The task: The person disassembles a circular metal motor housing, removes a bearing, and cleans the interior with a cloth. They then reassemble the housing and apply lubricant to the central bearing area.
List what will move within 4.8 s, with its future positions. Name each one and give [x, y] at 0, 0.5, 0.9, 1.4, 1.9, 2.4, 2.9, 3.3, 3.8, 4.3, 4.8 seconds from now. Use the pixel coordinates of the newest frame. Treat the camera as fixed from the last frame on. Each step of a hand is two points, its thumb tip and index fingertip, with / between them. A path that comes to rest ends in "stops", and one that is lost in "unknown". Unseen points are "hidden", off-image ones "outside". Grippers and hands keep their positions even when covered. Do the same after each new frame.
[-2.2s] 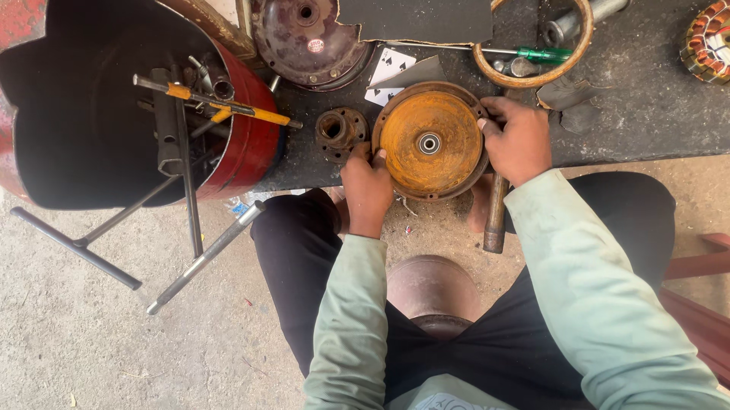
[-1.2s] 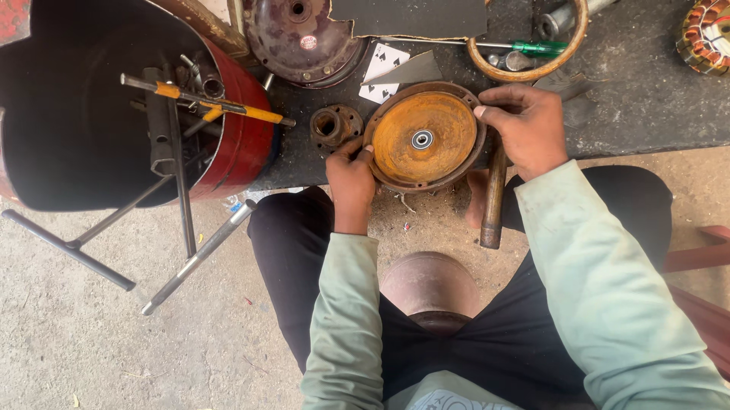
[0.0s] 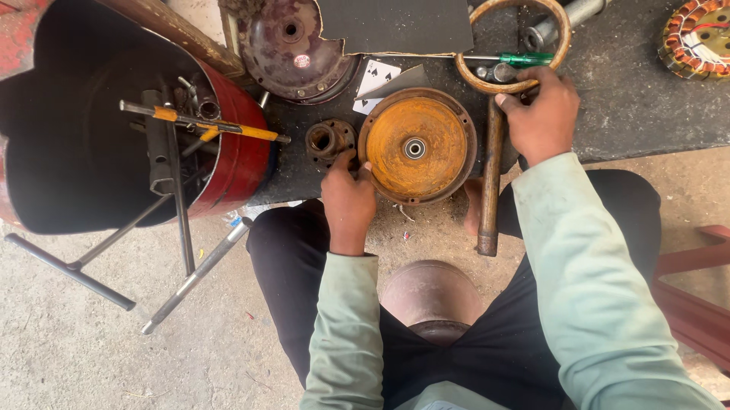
rusty round motor housing with bearing: [416, 146] [420, 144] [421, 141] [437, 164] [424, 180] [404, 153] [417, 142] stops
rusty metal ring: [512, 42] [512, 42] [511, 45] [511, 45] [511, 45] [511, 45] [511, 45] [511, 45] [520, 47] [480, 71] [408, 122]
left hand: [367, 165]/[354, 152] [389, 159]/[370, 160] [364, 147]/[373, 157] [395, 165]/[382, 159] [390, 180]/[370, 171] [365, 157]/[352, 130] [383, 169]/[365, 135] [385, 169]/[369, 137] [382, 174]/[366, 160] [400, 151]/[388, 119] [383, 145]/[391, 147]
right hand: [498, 98]/[522, 77] [502, 101]/[532, 71] [419, 205]/[409, 185] [494, 124]/[480, 127] [472, 151]/[460, 156] [468, 187]/[454, 183] [467, 170]/[453, 160] [543, 90]/[609, 47] [546, 63]/[556, 49] [530, 115]/[566, 63] [446, 167]/[475, 111]

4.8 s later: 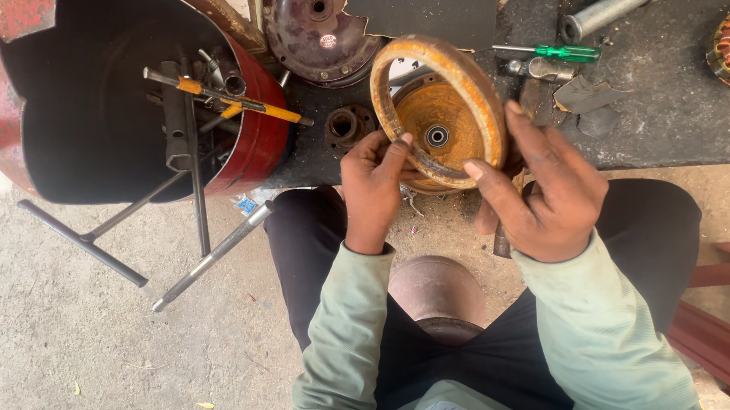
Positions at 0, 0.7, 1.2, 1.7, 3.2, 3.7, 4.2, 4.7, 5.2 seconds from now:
rusty round motor housing with bearing: [437, 134] [437, 134] [482, 114] outside outside stops
rusty metal ring: [438, 112] [398, 159] [392, 170] [416, 156] [411, 128] [407, 131] [429, 127] stops
small strip of sandpaper: [411, 75] [411, 75] [411, 75] [411, 75] [456, 102] [459, 172] hidden hidden hidden
left hand: [406, 135]/[413, 138] [361, 152]/[341, 148] [361, 161]/[344, 162] [393, 151]/[376, 160] [404, 116]/[393, 117] [403, 119]/[394, 94] [431, 129]/[430, 86] stops
right hand: [474, 161]/[514, 103] [494, 142]/[508, 130] [521, 132]/[532, 115] outside [491, 144]/[477, 117] [446, 163]/[458, 157] [406, 199]/[397, 183] [411, 210]/[406, 182] [415, 202]/[408, 175]

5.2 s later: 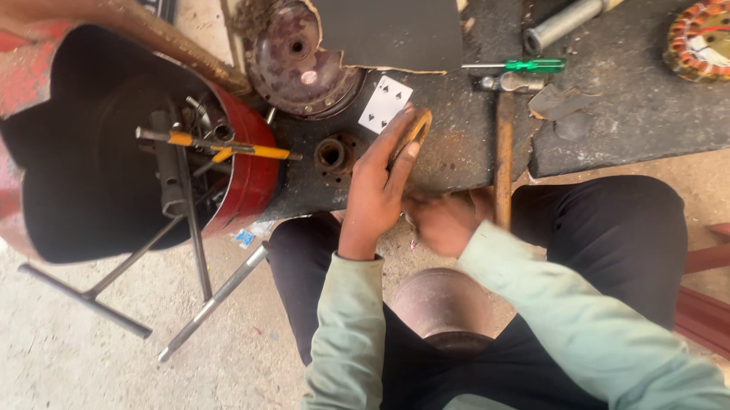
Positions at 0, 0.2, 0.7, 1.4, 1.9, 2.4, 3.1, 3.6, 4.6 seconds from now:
left hand: [414, 145]/[408, 110] [415, 142]/[409, 107] [415, 138]/[410, 106] [416, 137]/[410, 102] [426, 132]/[420, 99] [426, 133]/[413, 101] [416, 148]/[412, 104] [416, 139]/[415, 116] [418, 136]/[421, 114]
right hand: [410, 218]/[399, 193] [413, 218]/[409, 200] [406, 219]/[402, 183] [396, 225]/[398, 188] [422, 209]/[421, 161] [419, 202]/[415, 190] [411, 225]/[402, 208] [403, 243]/[393, 197] [415, 209]/[402, 167]

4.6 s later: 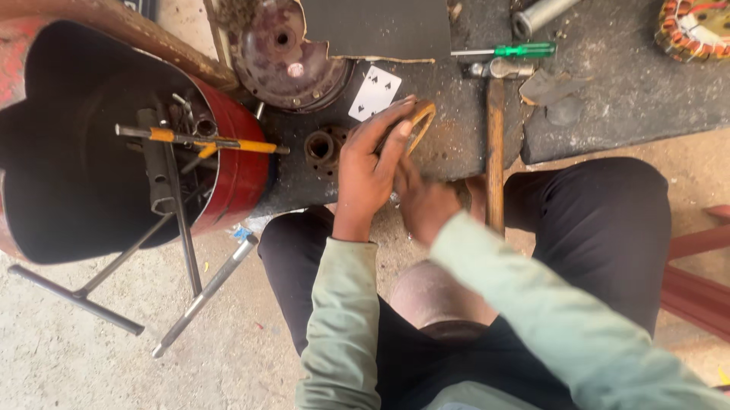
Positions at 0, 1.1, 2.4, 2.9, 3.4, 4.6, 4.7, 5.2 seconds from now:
rusty metal ring: [411, 134] [412, 124] [403, 118] [415, 110] [410, 112] [412, 135] [411, 138] [419, 134]
right hand: [409, 201]/[396, 159] [447, 157]/[428, 127] [392, 177]/[387, 165] [398, 168]/[394, 158] [396, 174]/[390, 161] [407, 230]/[398, 205] [399, 227]/[388, 200] [418, 192]/[411, 165]

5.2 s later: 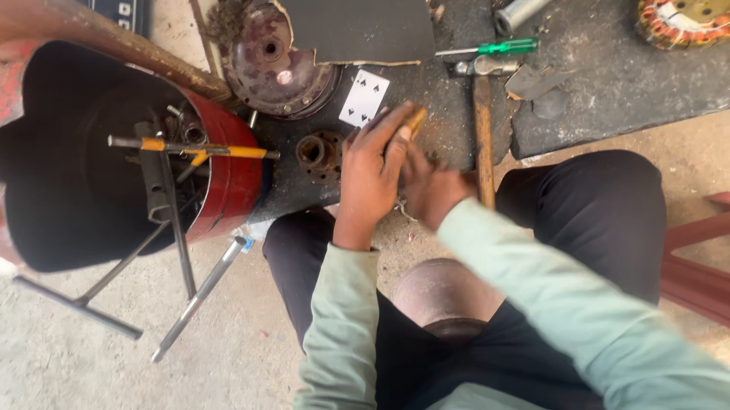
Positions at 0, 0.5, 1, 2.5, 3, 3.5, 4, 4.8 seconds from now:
rusty metal ring: [407, 134] [404, 135] [400, 140] [398, 145] [394, 139] [386, 138] [371, 145] [378, 141]
left hand: [404, 131]/[408, 105] [402, 128]/[407, 104] [405, 130]/[403, 103] [398, 152]/[401, 111] [402, 143]/[399, 99] [399, 139]/[390, 98] [378, 132]/[361, 102] [387, 151]/[373, 116]
right hand: [414, 193]/[406, 167] [407, 194]/[405, 165] [390, 190]/[389, 163] [399, 215]/[394, 186] [413, 214]/[407, 166] [417, 212]/[393, 168] [577, 22]/outside outside

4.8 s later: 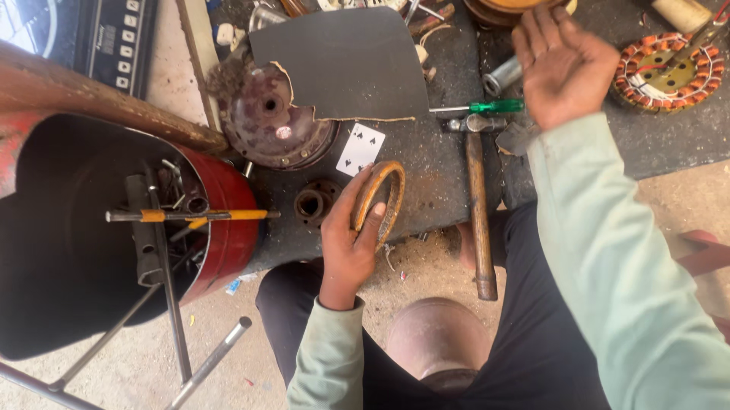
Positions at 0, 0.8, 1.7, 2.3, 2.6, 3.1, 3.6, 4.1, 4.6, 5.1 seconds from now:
rusty metal ring: [379, 205] [419, 157] [484, 74] [475, 75] stops
large torn dark sandpaper sheet: [346, 65] [346, 65] [346, 65] [341, 64] [437, 1] [389, 6] [349, 66] stops
maroon round motor cover: [275, 113] [275, 113] [275, 113] [275, 113] [275, 113] [275, 113] [274, 112] [277, 109] [432, 73] [449, 154]
left hand: [382, 203]/[369, 168] [370, 174]/[362, 145] [388, 172]/[389, 162] [391, 175]/[393, 168] [395, 175]/[394, 168] [402, 176]/[396, 168] [395, 200]/[382, 183] [390, 198]/[382, 189] [387, 165]/[382, 152] [384, 172]/[369, 140]
right hand: [563, 28]/[546, 0] [459, 136]/[448, 128] [491, 70]/[530, 28] [412, 81]/[419, 67] [475, 27]/outside [478, 22]/outside [314, 169]/[274, 110] [308, 168]/[259, 105] [536, 107]/[484, 33] [544, 148]/[479, 117]

